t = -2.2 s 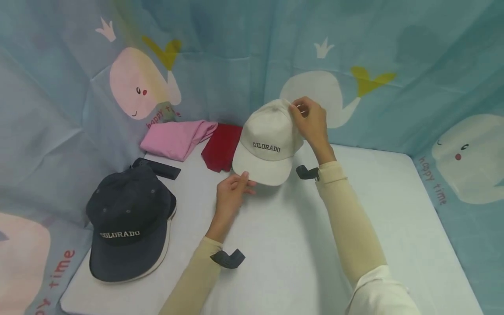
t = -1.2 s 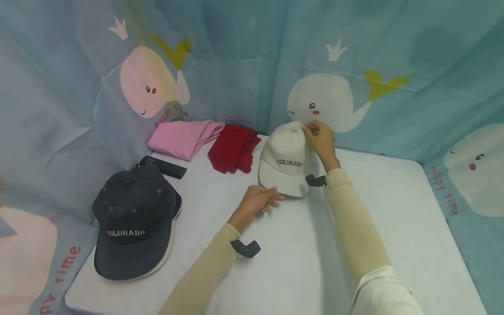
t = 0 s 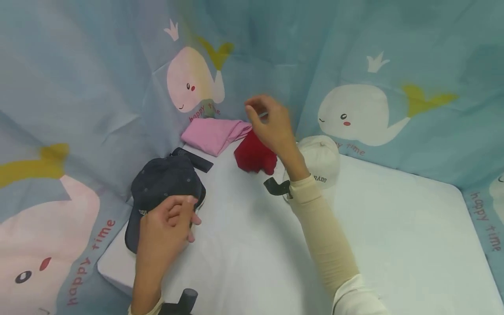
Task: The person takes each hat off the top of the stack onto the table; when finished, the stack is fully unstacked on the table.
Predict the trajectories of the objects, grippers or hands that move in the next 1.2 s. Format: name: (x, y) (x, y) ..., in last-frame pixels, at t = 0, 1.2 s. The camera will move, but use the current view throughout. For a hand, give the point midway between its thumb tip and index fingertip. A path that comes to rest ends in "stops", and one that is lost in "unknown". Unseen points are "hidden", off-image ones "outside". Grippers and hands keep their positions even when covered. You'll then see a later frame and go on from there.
navy Colorado cap: (161, 192) (163, 204)
left hand: (187, 202) (123, 252)
right hand: (241, 105) (181, 168)

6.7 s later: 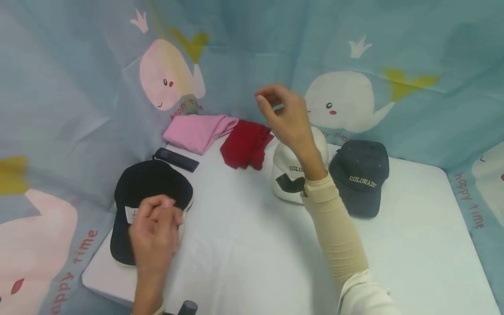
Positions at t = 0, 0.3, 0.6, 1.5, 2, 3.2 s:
black cap with white patch: (146, 201) (146, 201) (146, 201) (146, 209) (147, 209) (160, 175)
left hand: (165, 205) (91, 244) (94, 259) (103, 262) (107, 260) (113, 231)
right hand: (251, 96) (212, 124) (188, 160) (171, 176) (169, 176) (191, 143)

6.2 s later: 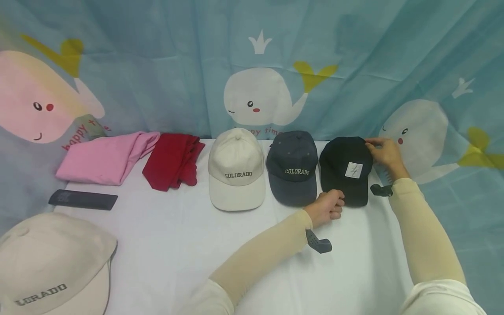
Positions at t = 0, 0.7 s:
left hand: (340, 201) (346, 229)
right hand: (365, 142) (315, 89)

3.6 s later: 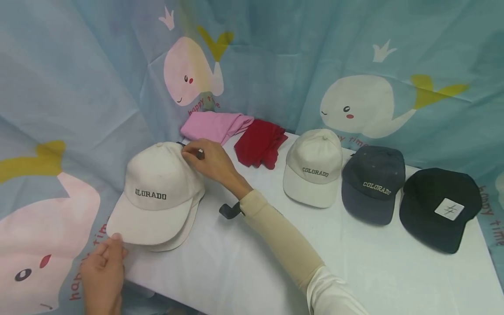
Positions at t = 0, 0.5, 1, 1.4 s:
cream Colorado cap: (156, 192) (156, 166) (151, 150) (148, 134)
left hand: (111, 238) (114, 213) (106, 198) (105, 183)
right hand: (176, 155) (179, 132) (178, 115) (184, 101)

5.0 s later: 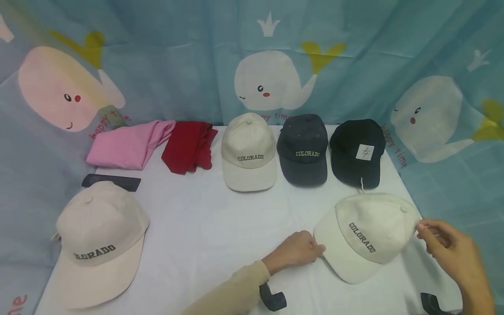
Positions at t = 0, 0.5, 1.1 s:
left hand: (316, 257) (306, 248) (184, 212)
right hand: (418, 226) (434, 193) (342, 103)

